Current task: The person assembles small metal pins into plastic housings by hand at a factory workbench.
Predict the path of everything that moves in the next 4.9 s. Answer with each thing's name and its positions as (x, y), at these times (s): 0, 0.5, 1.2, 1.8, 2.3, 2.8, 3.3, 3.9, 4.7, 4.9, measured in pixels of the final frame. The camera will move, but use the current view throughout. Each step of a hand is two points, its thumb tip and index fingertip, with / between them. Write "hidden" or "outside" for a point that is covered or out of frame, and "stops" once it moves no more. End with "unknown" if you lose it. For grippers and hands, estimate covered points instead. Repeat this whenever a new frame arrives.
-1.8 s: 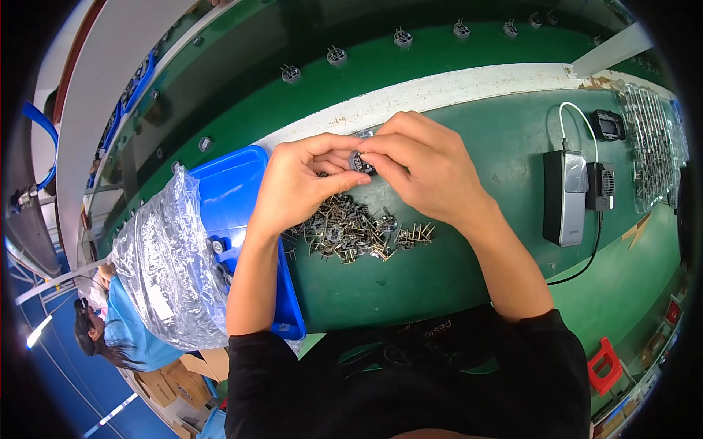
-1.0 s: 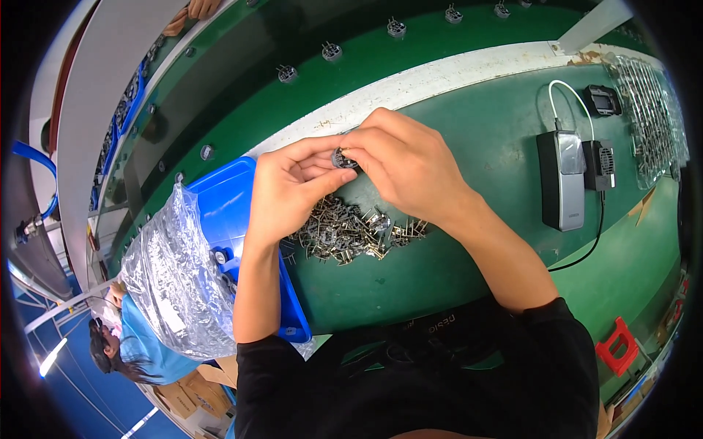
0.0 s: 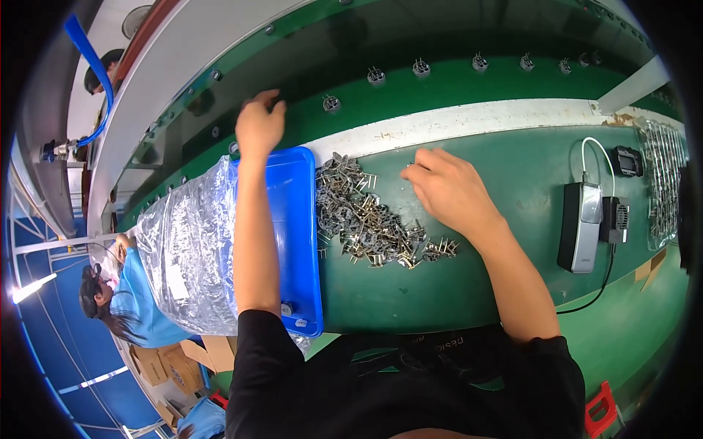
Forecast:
grey plastic plug housing: (289, 125) (310, 117) (400, 178) (311, 108) (389, 85) stops
grey plastic plug housing: hidden (243, 144) (243, 144) (243, 144) (257, 136) (355, 140) (397, 171) (326, 108) (334, 94) (334, 94)
two-pin metal insert: (408, 161) (408, 169) (401, 178) hidden hidden hidden hidden hidden hidden hidden
two-pin metal insert: hidden hidden hidden hidden (415, 172) (431, 164) (401, 168) hidden hidden hidden
left hand: (284, 105)/(277, 95) (317, 129)/(311, 109) (398, 195)/(405, 160) (310, 106)/(308, 97) (259, 140)/(255, 127) (366, 155)/(364, 127) (399, 188)/(403, 156) (328, 110)/(330, 99) (280, 113)/(272, 97) (275, 115)/(267, 105)
right hand: (418, 183)/(408, 172) (418, 177)/(418, 169) (410, 174)/(413, 172) (376, 186)/(370, 171) (426, 174)/(416, 167) (429, 174)/(418, 162) (408, 166)/(409, 161) (395, 184)/(385, 175) (380, 169)/(375, 164) (412, 177)/(394, 169)

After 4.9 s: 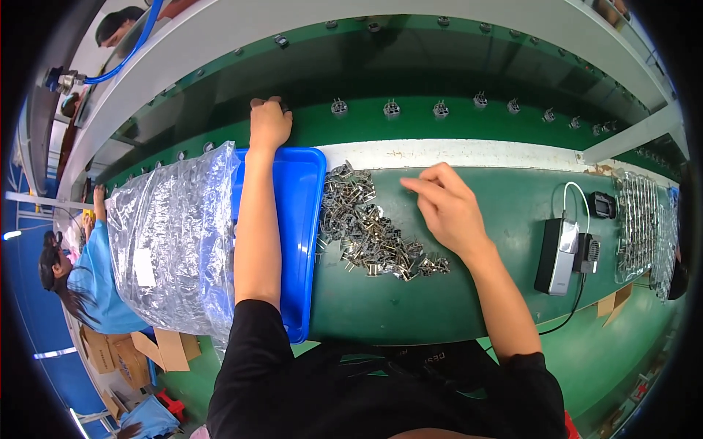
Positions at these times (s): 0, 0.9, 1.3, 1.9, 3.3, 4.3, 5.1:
grey plastic plug housing: hidden (437, 166) (447, 185) (325, 103) (394, 106) stops
grey plastic plug housing: hidden hidden hidden hidden (331, 218) (396, 226) (343, 106)
grey plastic plug housing: hidden hidden hidden hidden (327, 249) (368, 227) (339, 173)
two-pin metal insert: hidden hidden hidden hidden (378, 219) (399, 226) hidden
left hand: (284, 113)/(278, 100) (435, 167)/(449, 145) (442, 187)/(451, 166) (323, 101)/(320, 96) (310, 231)/(339, 206) (392, 231)/(396, 234) (339, 103)/(326, 105)
right hand: (418, 196)/(405, 185) (463, 182)/(473, 174) (462, 184)/(474, 181) (397, 209)/(391, 193) (387, 223)/(384, 211) (403, 234)/(393, 207) (377, 187)/(374, 179)

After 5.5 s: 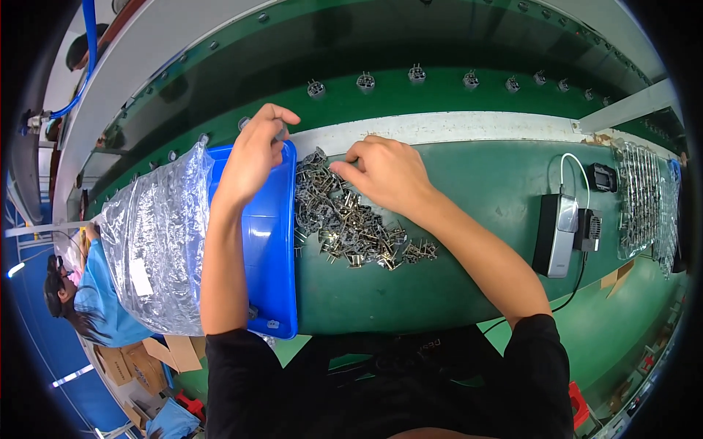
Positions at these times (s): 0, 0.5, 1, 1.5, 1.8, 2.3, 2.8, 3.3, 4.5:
grey plastic plug housing: (280, 133) (328, 201) (334, 212) (347, 226) (342, 219) (312, 86) (386, 71) stops
grey plastic plug housing: hidden (248, 126) (248, 126) (248, 126) (248, 126) (272, 117) (288, 111) (344, 169) (370, 186)
two-pin metal insert: hidden (395, 181) (373, 202) (349, 225) (345, 217) hidden hidden hidden hidden
two-pin metal insert: hidden hidden hidden hidden hidden hidden (397, 174) (380, 176) (364, 186)
left hand: (277, 115)/(293, 119) (333, 213)/(329, 185) (350, 234)/(338, 195) (366, 243)/(339, 213) (347, 226)/(334, 197) (318, 80)/(313, 75) (294, 118)/(287, 101) (347, 183)/(347, 155) (364, 200)/(367, 169)
right hand: (344, 165)/(357, 165) (405, 196)/(405, 188) (379, 201)/(381, 189) (359, 220)/(366, 218) (361, 217)/(354, 207) (352, 170)/(352, 164) (411, 188)/(411, 181) (388, 179)/(389, 170) (378, 186)/(385, 183)

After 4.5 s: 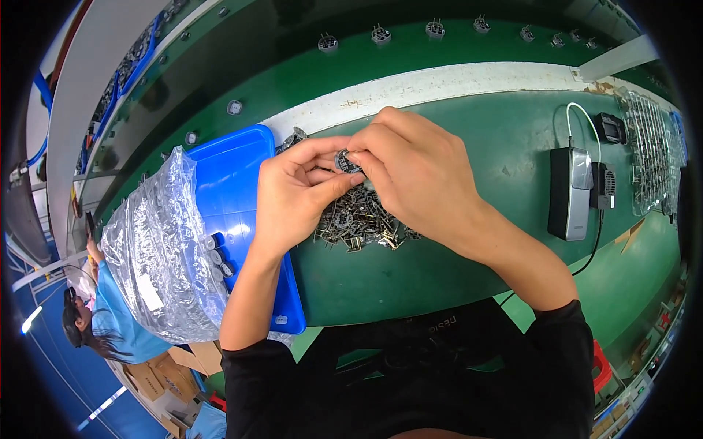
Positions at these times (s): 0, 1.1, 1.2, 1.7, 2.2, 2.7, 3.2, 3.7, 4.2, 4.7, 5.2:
grey plastic plug housing: (347, 161) (307, 89) (290, 72) (293, 61) stops
grey plastic plug housing: (234, 106) (234, 106) (234, 106) (234, 106) (253, 93) (296, 166) (336, 175) (266, 75) (320, 45) stops
grey plastic plug housing: hidden hidden hidden hidden (230, 114) (230, 114) (230, 114) (240, 107) (251, 100) (333, 119) (349, 131)
two-pin metal insert: hidden hidden hidden (400, 147) (423, 150) (375, 141) (368, 156) hidden hidden hidden hidden
two-pin metal insert: hidden hidden hidden hidden hidden hidden hidden hidden (403, 154) (363, 133) (353, 128)
left hand: (354, 177)/(352, 142) (299, 92)/(305, 76) (293, 71)/(297, 60) (255, 89)/(246, 73) (299, 89)/(290, 74) (356, 163)/(344, 134) (379, 175)/(373, 147) (287, 68)/(283, 62) (246, 116)/(253, 91) (337, 136)/(330, 106) (341, 127)/(348, 104)
right hand: (366, 159)/(373, 155) (358, 139)/(346, 126) (353, 145)/(336, 132) (411, 150)/(412, 142) (435, 156)/(422, 148) (385, 140)/(390, 130) (383, 154)/(392, 146) (360, 158)/(347, 154) (413, 155)/(400, 152) (371, 134)/(376, 123) (373, 134)/(367, 121)

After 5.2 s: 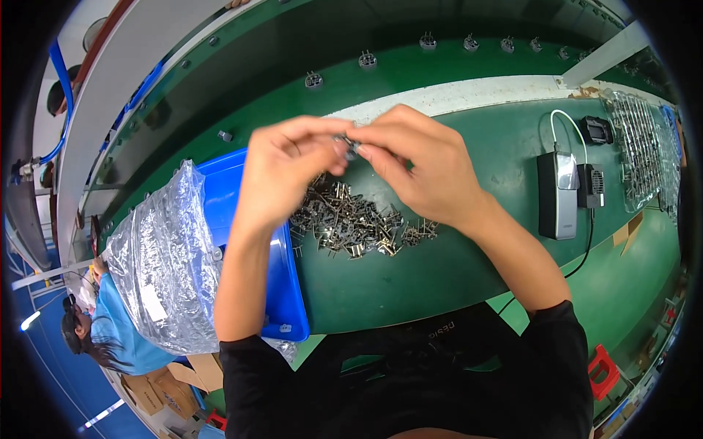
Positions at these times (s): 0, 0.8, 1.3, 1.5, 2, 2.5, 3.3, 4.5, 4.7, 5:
grey plastic plug housing: (347, 146) (325, 62) stops
grey plastic plug housing: (225, 136) (249, 125) (269, 116) (298, 126) (341, 155) (289, 102) (278, 102) (294, 100) (269, 99) (261, 92)
grey plastic plug housing: hidden hidden hidden hidden (201, 151) (201, 151) (201, 151) (201, 151) (201, 151) (213, 141)
two-pin metal insert: hidden hidden (377, 169) (369, 153) (360, 157) hidden hidden hidden hidden hidden
left hand: (340, 143)/(346, 123) (247, 124)/(234, 113) (293, 122)/(288, 99) (319, 140)/(314, 108) (357, 174)/(354, 144) (294, 102)/(296, 93) (304, 107)/(298, 85) (327, 102)/(330, 89) (300, 91)/(300, 83) (258, 107)/(258, 88)
right hand: (369, 149)/(363, 138) (347, 162)/(345, 159) (386, 164)/(384, 161) (379, 153)/(375, 147) (373, 151)/(369, 141) (343, 161)/(335, 148) (367, 178)/(377, 174) (368, 122)/(366, 113) (381, 157)/(379, 144) (383, 156)/(382, 147)

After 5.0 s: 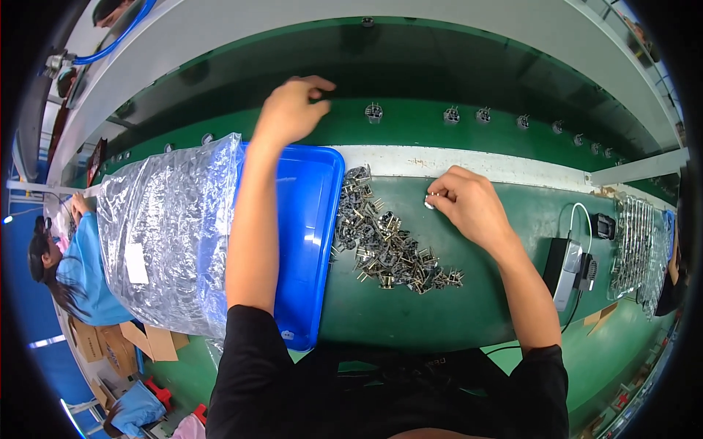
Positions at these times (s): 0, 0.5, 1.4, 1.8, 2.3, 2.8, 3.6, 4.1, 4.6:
grey plastic plug housing: (286, 127) (304, 119) (328, 118) (345, 111) stops
grey plastic plug housing: hidden hidden hidden (312, 106) (330, 118) (331, 120) (340, 124) stops
grey plastic plug housing: hidden (211, 133) (211, 133) (211, 133) (211, 133) (211, 133) (211, 133) (257, 124) (285, 115)
two-pin metal insert: (431, 201) (356, 131) (338, 118) hidden hidden hidden hidden hidden hidden
two-pin metal insert: hidden hidden hidden hidden (385, 174) (341, 118) hidden hidden hidden
two-pin metal insert: hidden hidden hidden hidden hidden hidden hidden (375, 176) (387, 168)
left hand: (323, 106)/(327, 87) (310, 130)/(319, 111) (334, 129)/(330, 116) (327, 122)/(326, 98) (335, 132)/(335, 112) (343, 136)/(336, 118) (330, 133)/(319, 108) (261, 132)/(261, 119) (295, 128)/(299, 108)
right hand: (430, 199)/(432, 191) (358, 129)/(361, 124) (345, 112)/(347, 111) (380, 175)/(369, 164) (391, 182)/(394, 172) (349, 117)/(349, 112) (361, 126)/(355, 115) (384, 179)/(372, 166) (397, 175)/(384, 168)

